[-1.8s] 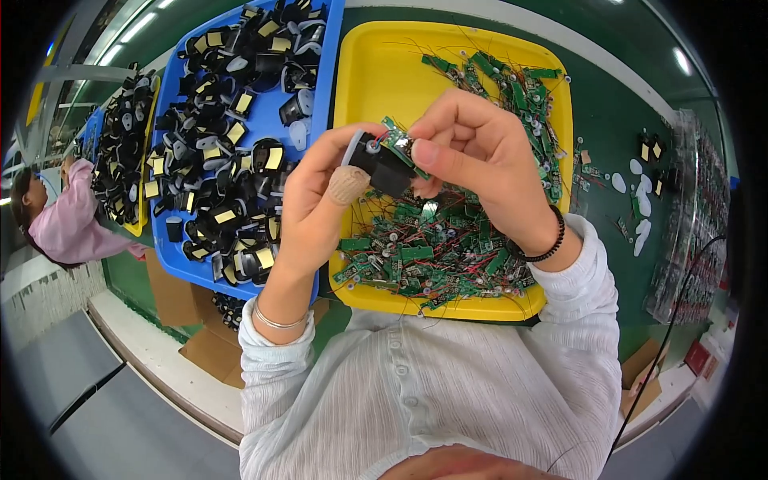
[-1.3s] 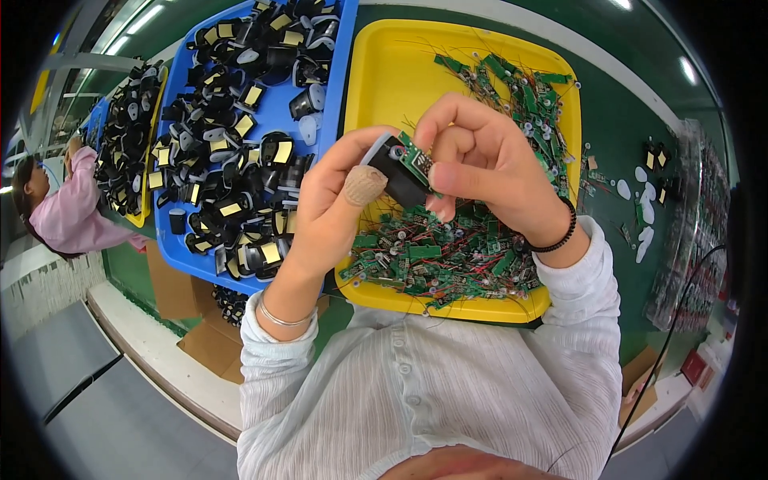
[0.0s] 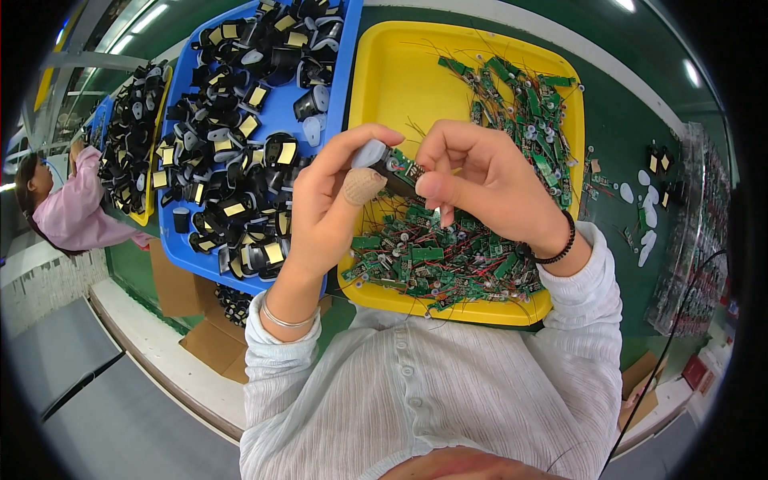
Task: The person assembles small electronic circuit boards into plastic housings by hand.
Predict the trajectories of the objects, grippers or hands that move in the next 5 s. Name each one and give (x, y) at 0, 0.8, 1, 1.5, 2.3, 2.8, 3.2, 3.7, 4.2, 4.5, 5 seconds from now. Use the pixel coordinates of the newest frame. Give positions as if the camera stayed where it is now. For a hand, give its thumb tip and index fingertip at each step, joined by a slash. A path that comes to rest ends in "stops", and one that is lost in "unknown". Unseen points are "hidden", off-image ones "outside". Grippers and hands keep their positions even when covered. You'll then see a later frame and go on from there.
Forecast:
black plastic housing with grey cap: (386, 166) (375, 157) (375, 163) (363, 121) (462, 14) outside stops
green circuit board with wires: (404, 167) (404, 169) (407, 175) (438, 135) hidden hidden hidden hidden hidden hidden hidden
black plastic housing with grey cap: hidden hidden hidden hidden (287, 131) (283, 123) (284, 113) (278, 124) (272, 125) (252, 121) (192, 123)
small bunch of green circuit boards: (599, 185) (599, 185) (599, 185) (599, 185) (599, 185) (599, 185) (599, 185) (584, 175) (588, 152) (591, 145) hidden
left hand: (379, 175)/(386, 132) (397, 183)/(392, 108) (398, 183)/(393, 114) (386, 171)/(344, 96) (279, 139)/(271, 138) (290, 146)/(275, 135) (290, 138)/(272, 123) (274, 137)/(263, 132) (264, 135)/(256, 132) (246, 130)/(248, 125) (205, 150)/(205, 123)
right hand: (419, 187)/(422, 177) (421, 181)/(430, 166) (428, 186)/(433, 170) (450, 125)/(456, 114) (623, 179)/(629, 167) (640, 249)/(643, 251) (617, 314)/(633, 305) (559, 187)/(588, 135) (586, 161)/(596, 156) (578, 165)/(574, 150) (621, 241)/(633, 230)

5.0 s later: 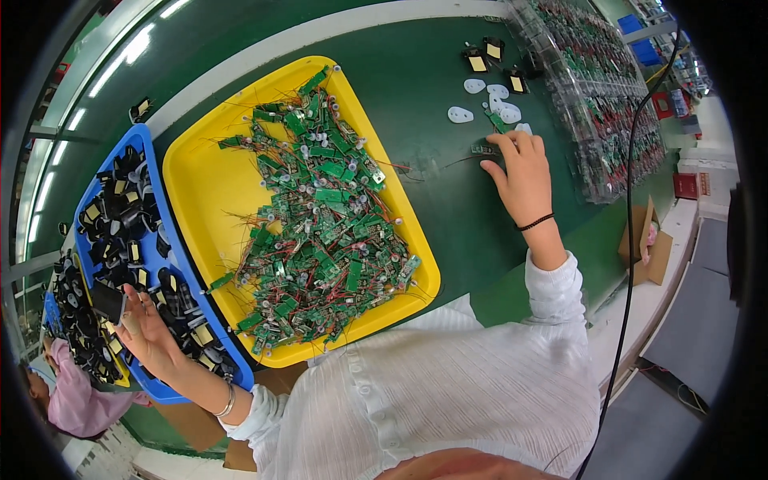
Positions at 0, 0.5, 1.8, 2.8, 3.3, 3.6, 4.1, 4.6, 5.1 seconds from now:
black plastic housing with grey cap: (108, 301) (138, 294) (178, 278) (172, 278) (172, 282) (172, 293) (166, 284) (163, 296) (179, 311)
green circuit board with wires: (485, 149) (393, 174) (220, 280) (227, 279) (226, 278) (228, 292) (231, 268) (217, 278) (211, 280)
left hand: (126, 316)/(116, 296) (144, 317)/(133, 288) (221, 290)/(205, 261) (216, 290)/(200, 267) (214, 292)/(204, 265) (215, 303)/(204, 283) (220, 299)/(194, 272) (213, 292)/(178, 271) (203, 299)/(192, 266)
right hand: (490, 162)/(492, 144) (415, 191)/(419, 174) (216, 276)/(211, 267) (235, 277)/(216, 272) (235, 274)/(218, 271) (235, 288)/(218, 280) (235, 280)/(221, 265) (226, 282)/(216, 268) (213, 284)/(207, 268)

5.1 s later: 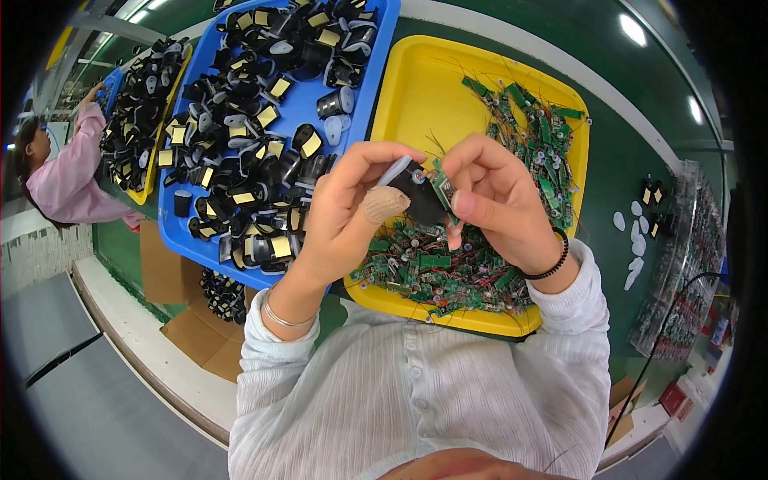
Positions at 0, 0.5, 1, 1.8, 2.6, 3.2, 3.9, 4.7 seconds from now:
black plastic housing with grey cap: (415, 192) (413, 196) (416, 170) (424, 177) (513, 10) (513, 10) hidden hidden
green circuit board with wires: (442, 188) (434, 199) (420, 191) (451, 187) hidden hidden hidden hidden
black plastic housing with grey cap: (335, 103) (335, 103) (335, 103) (335, 103) (321, 112) (374, 135) (432, 166) (438, 167)
green circuit board with wires: hidden hidden hidden hidden hidden (426, 169) (442, 191) (442, 199)
left hand: (400, 194)/(411, 154) (409, 202)/(410, 161) (405, 191)/(425, 138) (435, 204)/(437, 141) (342, 130)/(345, 100) (383, 153)/(363, 107) (424, 201)/(425, 157) (432, 203)/(431, 175)
right hand: (453, 197)/(439, 173) (447, 214)/(443, 195) (435, 204)/(445, 194) (463, 199)/(464, 189) (502, 56)/(498, 35) (430, 190)/(415, 172) (438, 194)/(447, 194) (441, 204)/(450, 206)

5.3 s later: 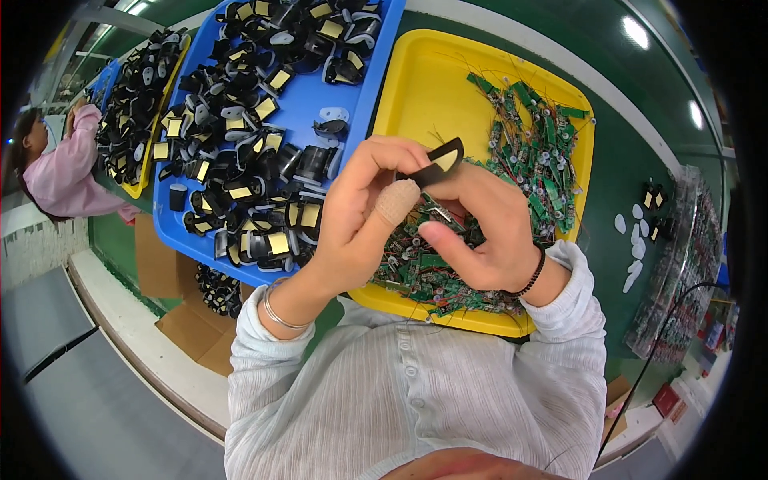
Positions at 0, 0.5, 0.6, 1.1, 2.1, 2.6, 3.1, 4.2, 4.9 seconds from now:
black plastic housing with grey cap: (434, 166) (408, 144) (404, 157) (421, 180) (420, 170) (415, 165) (421, 158) outside outside
green circuit board with wires: (437, 210) (431, 177) (433, 176) (448, 182) (436, 187) (427, 187) (446, 176) hidden hidden
black plastic housing with grey cap: (331, 127) (331, 127) (331, 127) (331, 127) (331, 127) (331, 127) (331, 127) (320, 135) (430, 152)
green circuit board with wires: (480, 83) (480, 83) (480, 83) (480, 83) (480, 83) (480, 83) (480, 83) (477, 85) (427, 200)
left hand: (414, 193)/(420, 171) (408, 177)/(391, 129) (402, 174)/(392, 134) (407, 181)/(419, 146) (419, 192)/(429, 145) (416, 193)/(433, 133) (406, 174)/(394, 110) (345, 125)/(341, 114) (401, 153)/(431, 141)
right hand: (431, 221)/(431, 196) (443, 182)/(444, 172) (445, 183)/(449, 166) (462, 193)/(447, 165) (442, 207)/(453, 197) (434, 204)/(450, 196) (458, 178)/(459, 172) (482, 82)/(486, 70) (444, 188)/(433, 172)

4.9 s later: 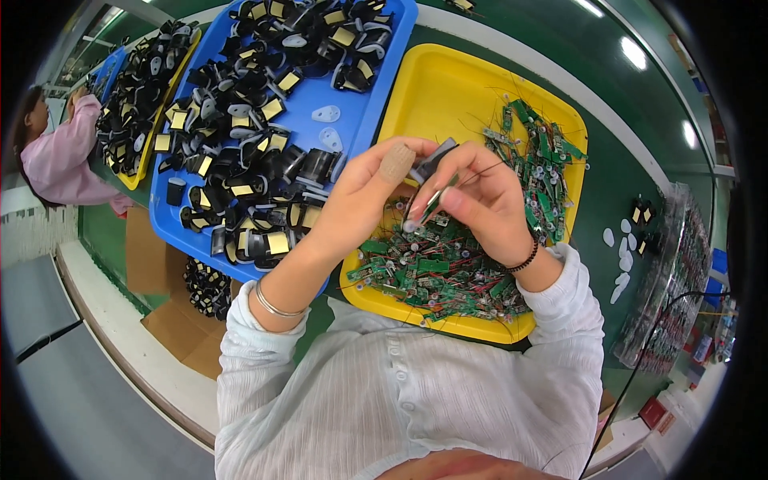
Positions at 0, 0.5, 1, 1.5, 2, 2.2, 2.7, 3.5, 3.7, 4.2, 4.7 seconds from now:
black plastic housing with grey cap: (434, 160) (448, 157) (454, 175) (444, 170) (437, 156) (438, 154) (425, 149) (421, 164) (426, 187) (439, 189) (432, 192)
green circuit board with wires: (434, 202) (468, 188) (462, 200) (450, 201) (443, 198) (440, 197) (433, 194) (437, 190) (450, 188) (456, 184) (444, 196)
left hand: (408, 158)/(435, 150) (430, 195)/(428, 161) (439, 208)/(441, 175) (438, 210)/(436, 169) (431, 197)/(425, 158) (429, 193)/(423, 159) (408, 181)/(412, 157) (411, 182)/(407, 146) (410, 184)/(420, 152) (417, 186)/(426, 161) (421, 194)/(427, 167)
right hand: (448, 194)/(438, 178) (463, 198)/(483, 174) (477, 214)/(483, 203) (478, 215)/(479, 214) (461, 214)/(460, 201) (460, 217)/(460, 209) (452, 201)/(454, 164) (452, 200)/(444, 182) (460, 201)/(455, 180) (468, 190)/(457, 170) (455, 206)/(450, 184)

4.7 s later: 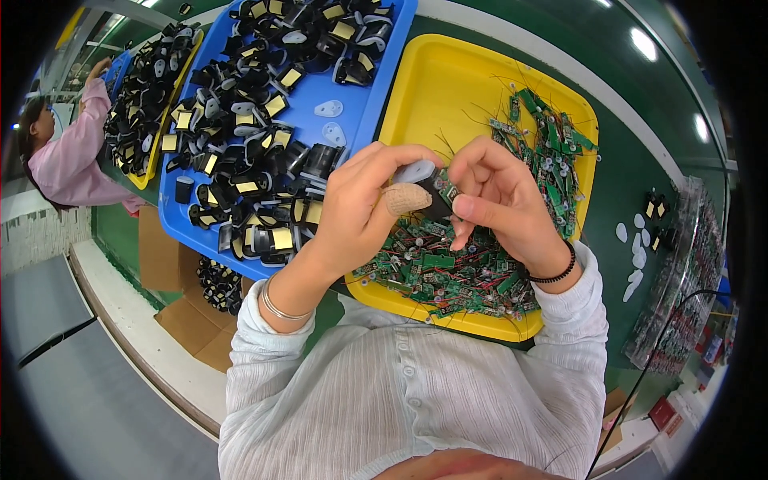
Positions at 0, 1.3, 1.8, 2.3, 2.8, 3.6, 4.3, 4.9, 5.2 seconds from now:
black plastic housing with grey cap: (425, 187) (421, 163) (456, 52) (502, 8) (477, 3) hidden hidden hidden hidden
green circuit board with wires: (446, 190) (438, 190) (495, 72) hidden hidden hidden hidden hidden hidden
black plastic housing with grey cap: hidden hidden hidden (268, 100) (346, 120) (439, 152) (440, 149) (448, 163) (444, 162)
green circuit board with wires: hidden hidden hidden hidden hidden (460, 167) (462, 183) (453, 198) (453, 194)
left hand: (423, 188)/(428, 160) (436, 198)/(439, 145) (303, 104)/(269, 83) (306, 105)/(265, 89) (344, 113)/(350, 109) (427, 182)/(429, 148) (426, 176)/(428, 142) (437, 197)/(437, 161) (436, 203)/(435, 166)
right hand: (457, 200)/(452, 178) (452, 200)/(452, 184) (509, 85)/(507, 74) (523, 34)/(520, 18) (459, 192)/(458, 177) (456, 173)/(455, 156) (474, 175)/(469, 175) (454, 205)/(452, 188) (461, 198)/(456, 183)

